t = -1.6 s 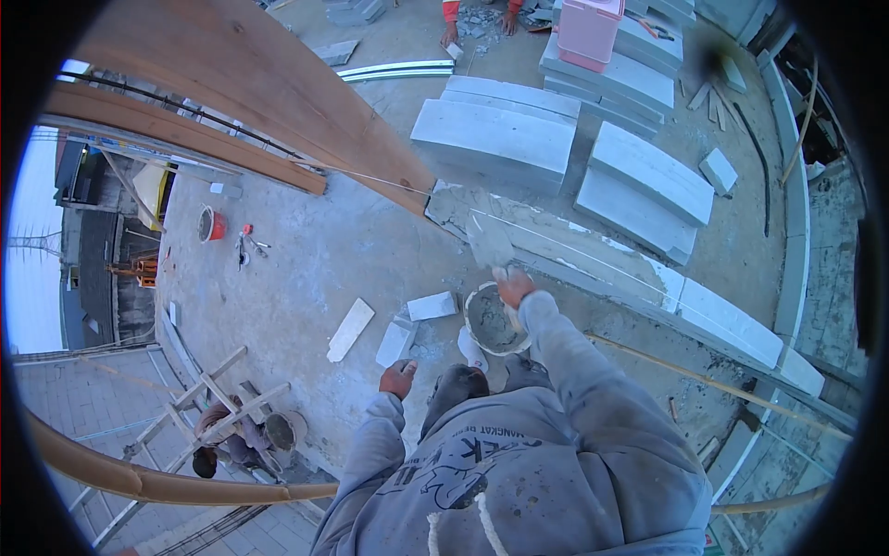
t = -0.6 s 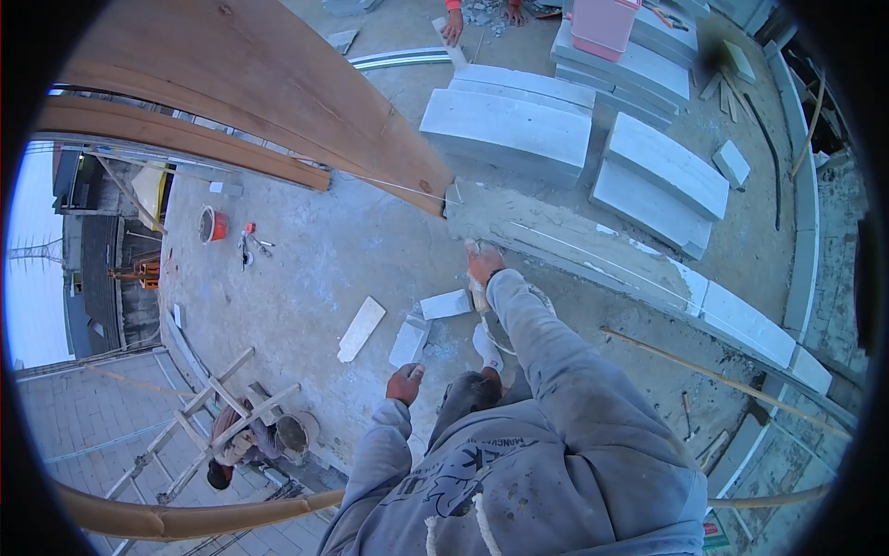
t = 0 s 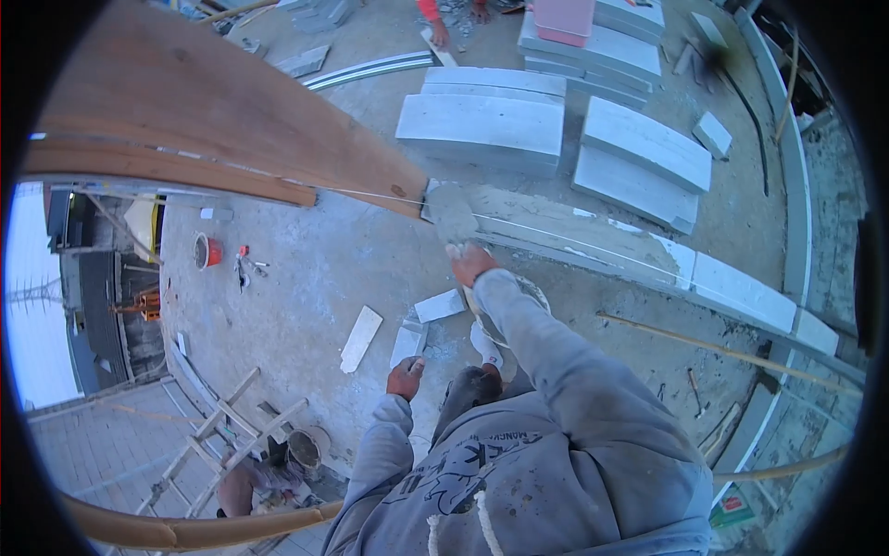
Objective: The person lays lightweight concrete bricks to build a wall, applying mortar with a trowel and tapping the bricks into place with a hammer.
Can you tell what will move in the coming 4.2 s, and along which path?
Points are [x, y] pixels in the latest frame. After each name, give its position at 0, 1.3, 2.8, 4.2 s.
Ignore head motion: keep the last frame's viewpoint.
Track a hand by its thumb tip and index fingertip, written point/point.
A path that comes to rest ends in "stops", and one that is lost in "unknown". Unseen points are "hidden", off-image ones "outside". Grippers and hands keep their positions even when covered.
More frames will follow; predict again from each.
wooden-handled mortar trowel: [454, 227] [674, 285] [502, 323] [400, 220]
left hand: [420, 362]/[416, 360] [493, 365]/[485, 364] [462, 405]/[464, 408] [391, 420]/[392, 420]
right hand: [450, 252]/[463, 256] [671, 307]/[659, 319] [504, 335]/[507, 332] [364, 256]/[377, 248]

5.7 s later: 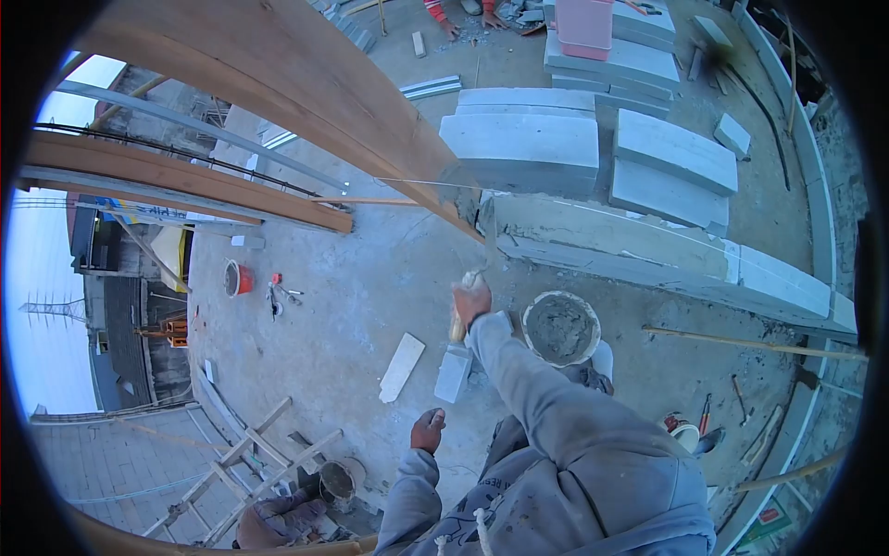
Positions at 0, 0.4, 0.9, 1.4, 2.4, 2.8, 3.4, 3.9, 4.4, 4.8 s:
wooden-handled mortar trowel: [481, 253] [476, 289] [507, 324] [573, 341] stops
claw hammer: [740, 399] [740, 399] [740, 399] [740, 399] [740, 399] [740, 399] [740, 399] [740, 399] [739, 402] [728, 440]
left hand: [440, 413]/[440, 413] [446, 424]/[445, 424] [458, 402]/[457, 403] [482, 455]/[481, 455] [640, 484]/[643, 479] [673, 445]/[677, 437] [626, 479]/[625, 472] [689, 455]/[684, 450] [725, 429]/[719, 430] [720, 431]/[716, 428]
right hand: [453, 284]/[461, 283] [470, 328]/[480, 316] [505, 347]/[509, 337] [576, 344]/[585, 340] [551, 447]/[550, 443] [540, 428]/[537, 423] [595, 464]/[596, 457] [655, 472]/[651, 469] [742, 390]/[743, 393] [730, 444]/[734, 444]

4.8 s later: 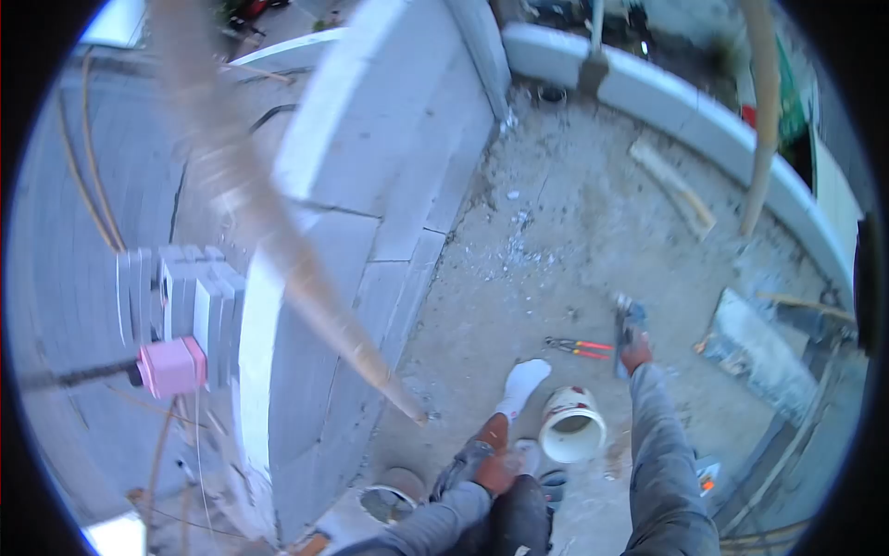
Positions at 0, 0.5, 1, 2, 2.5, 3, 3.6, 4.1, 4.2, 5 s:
claw hammer: [629, 328] [597, 478] [470, 536] outside outside outside stops
left hand: [521, 459]/[521, 453] outside outside [261, 542]/[258, 539] [264, 541]/[263, 538] stops
right hand: [624, 350]/[636, 327] [604, 515]/[608, 511] outside outside outside outside stops

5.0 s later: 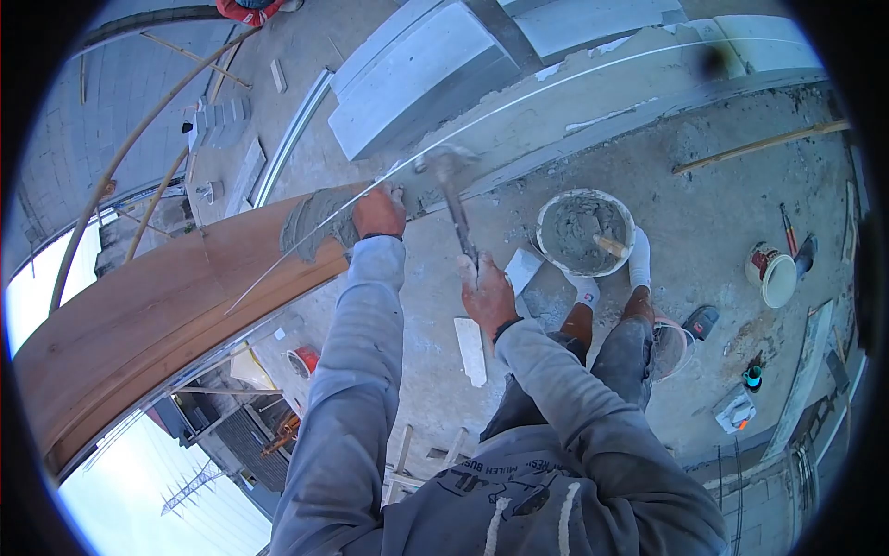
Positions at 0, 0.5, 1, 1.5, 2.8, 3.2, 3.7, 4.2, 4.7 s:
claw hammer: [460, 220] [461, 219] [454, 229] [469, 234] [487, 213] [470, 215] [472, 222] [457, 227] [425, 213]
left hand: [398, 194]/[390, 192] [400, 190]/[392, 186] [399, 191]/[389, 189] [399, 196]/[390, 194] [402, 210]/[398, 193] [402, 206]/[399, 190] [409, 214]/[399, 192] [414, 218]/[400, 195] [429, 265]/[423, 249]
right hand: [463, 262]/[476, 265] [467, 259]/[481, 264] [462, 266]/[472, 272] [462, 268]/[467, 275] [479, 253]/[481, 262] [463, 257]/[474, 259] [476, 252]/[477, 262] [468, 255]/[475, 259] [452, 248]/[474, 236]

